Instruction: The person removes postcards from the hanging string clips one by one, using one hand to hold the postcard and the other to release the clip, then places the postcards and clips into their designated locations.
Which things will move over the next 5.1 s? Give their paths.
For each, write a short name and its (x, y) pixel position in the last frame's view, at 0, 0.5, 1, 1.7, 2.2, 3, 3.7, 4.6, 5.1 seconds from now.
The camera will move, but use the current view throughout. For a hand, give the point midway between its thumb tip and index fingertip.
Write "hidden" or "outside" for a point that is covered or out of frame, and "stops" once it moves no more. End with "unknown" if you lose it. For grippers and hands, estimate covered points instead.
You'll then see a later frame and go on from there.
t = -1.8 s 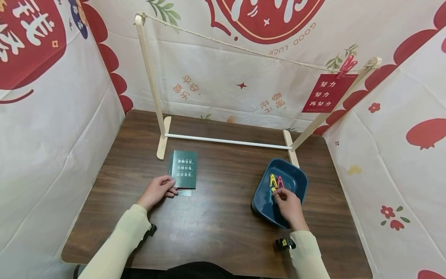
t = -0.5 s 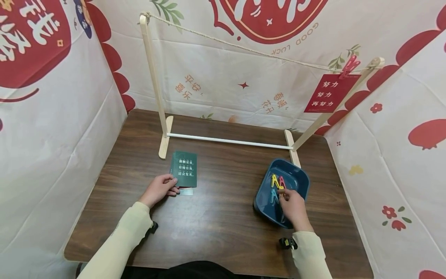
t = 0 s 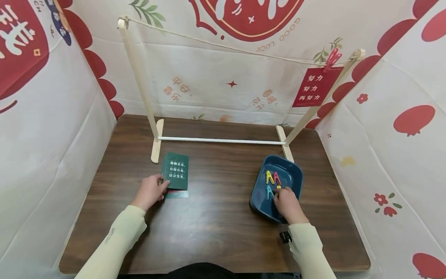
left hand: (175, 183) (171, 183) (187, 169) (221, 155) (238, 147) (261, 138) (289, 119) (304, 102) (308, 98)
right hand: (282, 195) (282, 196) (291, 185) (304, 166) (309, 156) (319, 138) (328, 116) (350, 66) (349, 43)

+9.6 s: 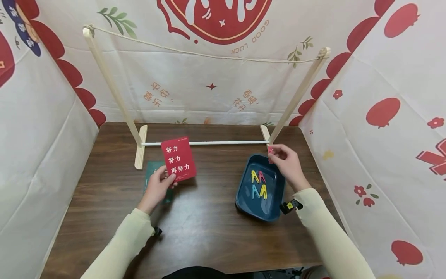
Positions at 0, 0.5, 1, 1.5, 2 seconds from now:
red postcard: (178, 160) (170, 179) (171, 181) (164, 183) (161, 186)
pink-red clothespin: (270, 151) (268, 176) stops
left hand: (183, 170) (173, 191) (171, 191) (164, 190) (158, 196)
right hand: (276, 150) (274, 176) (272, 181) (272, 180) (271, 186)

